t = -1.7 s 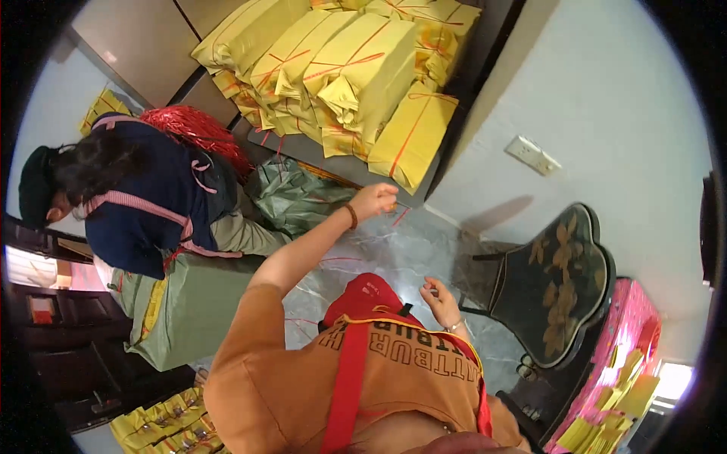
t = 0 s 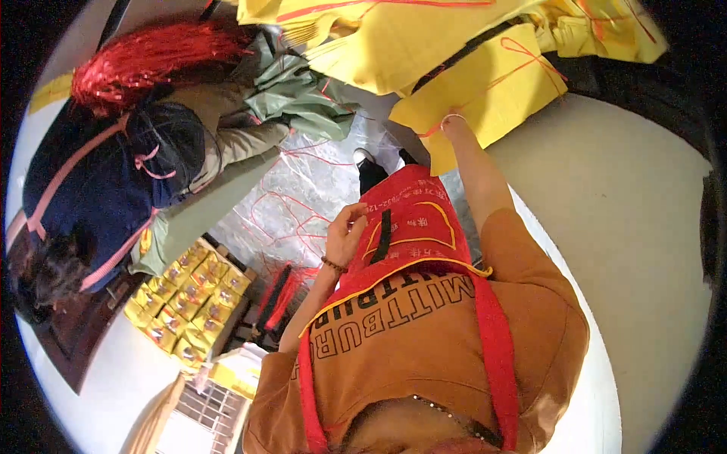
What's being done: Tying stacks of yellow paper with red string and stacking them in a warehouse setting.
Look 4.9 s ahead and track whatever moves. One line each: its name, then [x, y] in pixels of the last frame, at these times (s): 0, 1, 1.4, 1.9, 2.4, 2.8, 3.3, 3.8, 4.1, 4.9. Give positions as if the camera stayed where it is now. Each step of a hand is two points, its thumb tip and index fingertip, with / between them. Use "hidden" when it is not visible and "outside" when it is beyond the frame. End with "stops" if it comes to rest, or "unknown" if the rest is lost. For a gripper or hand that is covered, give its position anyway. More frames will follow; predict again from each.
large yellow paper bundle tied with red string: [479, 96] [375, 245] [281, 343] [268, 416] [292, 409] [335, 432] [356, 450] [363, 451] [363, 448] [353, 452]
left hand: [361, 215]/[362, 204] [360, 188]/[377, 177] unknown
right hand: [453, 101]/[449, 103] [453, 194]/[453, 208] [323, 263]/[327, 274] [265, 374]/[272, 374] [261, 379]/[265, 376] [284, 389]/[286, 388] [335, 431]/[334, 427] [348, 436]/[353, 429] [348, 438]/[352, 432] [343, 445]/[344, 445]

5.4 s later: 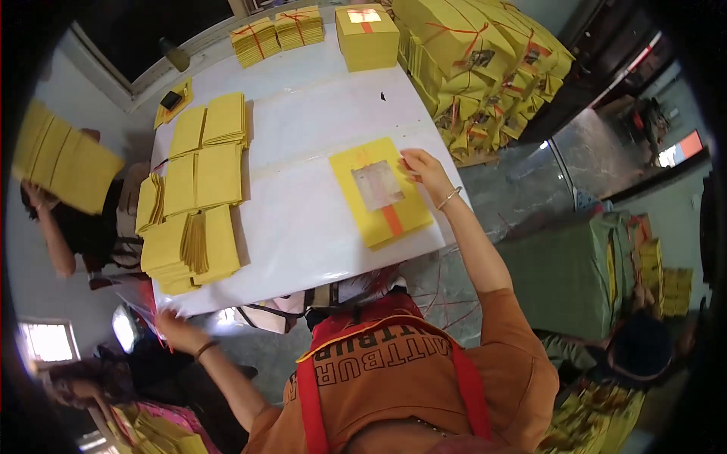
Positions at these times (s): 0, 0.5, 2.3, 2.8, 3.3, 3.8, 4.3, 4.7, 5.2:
stack of yellow paper with silver foil square: [381, 191] [379, 187] [393, 161] stops
left hand: [167, 313]/[167, 303] [360, 200]/[352, 197] [383, 225]/[381, 208] [378, 213]/[374, 212] [377, 212]/[373, 213] [374, 212]/[372, 215] [375, 210]/[373, 213] [376, 211]/[375, 212] [367, 207]/[367, 195]
right hand: [404, 158]/[398, 155] [407, 183]/[409, 178] [413, 199]/[409, 196] [419, 185]/[410, 196] [422, 181]/[409, 194] [423, 180]/[408, 192] [417, 203]/[408, 188] [413, 201]/[406, 189] [413, 193]/[407, 186]

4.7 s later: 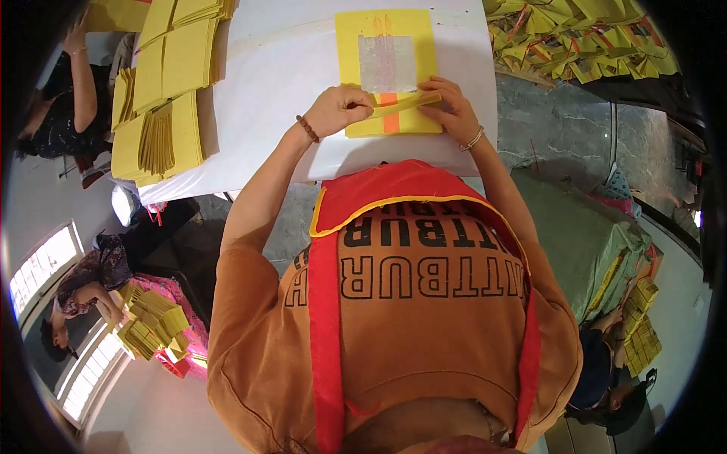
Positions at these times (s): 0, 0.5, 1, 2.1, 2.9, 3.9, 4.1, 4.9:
left hand: [369, 114]/[368, 112] [360, 104]/[364, 89] [350, 104]/[364, 92] [357, 78]/[346, 85] [351, 78]/[347, 90] [389, 77]/[385, 54] [411, 90]/[409, 64] [385, 76]/[389, 52]
right hand: [424, 111]/[420, 94] [429, 100]/[424, 89] [438, 101]/[426, 94] [418, 87]/[423, 68] [418, 87]/[426, 72] [417, 88]/[426, 74] [415, 88]/[425, 73] [383, 86]/[398, 52]

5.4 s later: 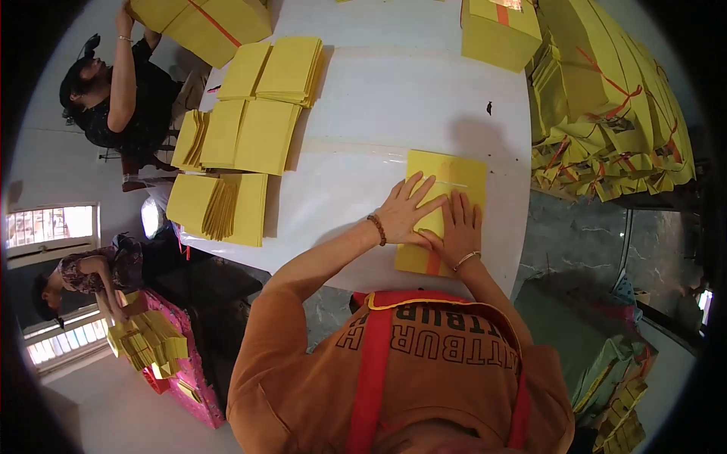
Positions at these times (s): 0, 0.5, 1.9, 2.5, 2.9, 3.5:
thin sheaf of yellow foil paper: [441, 213] [442, 218] [379, 58] [378, 59] [376, 68] hidden
left hand: [431, 244]/[444, 197] [430, 245]/[445, 198] [374, 75]/[384, 58] [387, 76]/[382, 57] [412, 119]/[418, 107] [411, 268]/[425, 255]
right hand: [425, 232]/[448, 198] [442, 231]/[458, 201] [449, 257]/[458, 226] [449, 256]/[458, 225] [449, 249]/[455, 218] [463, 238]/[465, 217]

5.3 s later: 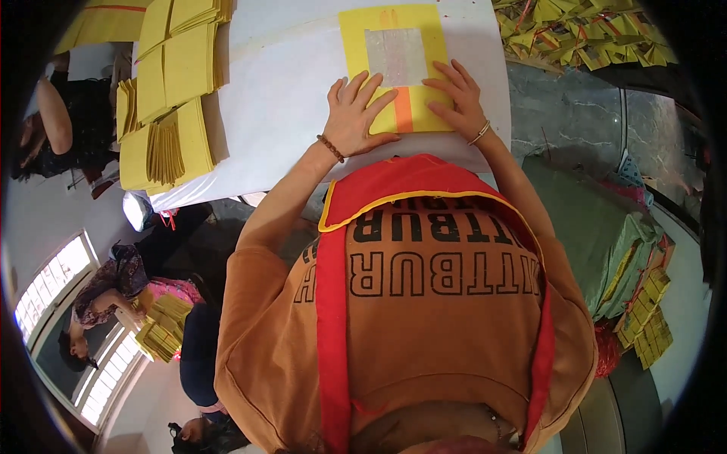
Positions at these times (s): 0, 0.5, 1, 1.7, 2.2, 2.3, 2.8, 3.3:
thin sheaf of yellow foil paper: [396, 65] [397, 64] [395, 64] [394, 64] [395, 62] [395, 61] [397, 72] [400, 83]
left hand: [396, 137]/[397, 92] [389, 132]/[393, 115] [386, 116]/[383, 113] [382, 110]/[379, 110] [382, 115]/[382, 105] [379, 121]/[386, 95] [356, 106]/[378, 91] [367, 110]/[369, 101]
right hand: [433, 105]/[429, 79] [434, 100]/[423, 88] [450, 86]/[423, 98] [451, 84]/[421, 91] [425, 107]/[424, 95] [425, 105]/[425, 98] [439, 104]/[437, 78] [433, 111]/[430, 99]

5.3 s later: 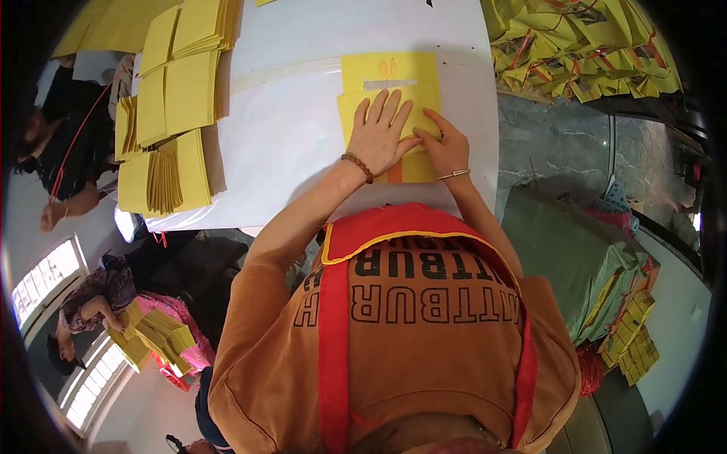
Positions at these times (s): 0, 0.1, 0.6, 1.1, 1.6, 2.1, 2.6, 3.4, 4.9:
thin sheaf of yellow foil paper: [390, 120] [390, 119] [391, 116] [389, 117] [394, 118] [393, 122] [393, 77] outside outside
left hand: [416, 138]/[408, 102] [416, 140]/[408, 103] [405, 139]/[406, 108] [376, 115]/[374, 93] [387, 123]/[377, 91] [400, 155]/[404, 116] [374, 101]/[381, 79] outside [342, 21]/[343, 3]
right hand: [418, 131]/[426, 112] [420, 131]/[426, 113] [381, 139]/[381, 107] [379, 131]/[383, 102] [409, 120]/[407, 94] [408, 122]/[407, 96] [452, 107]/[453, 86] [437, 121]/[442, 98] [428, 126]/[442, 95]

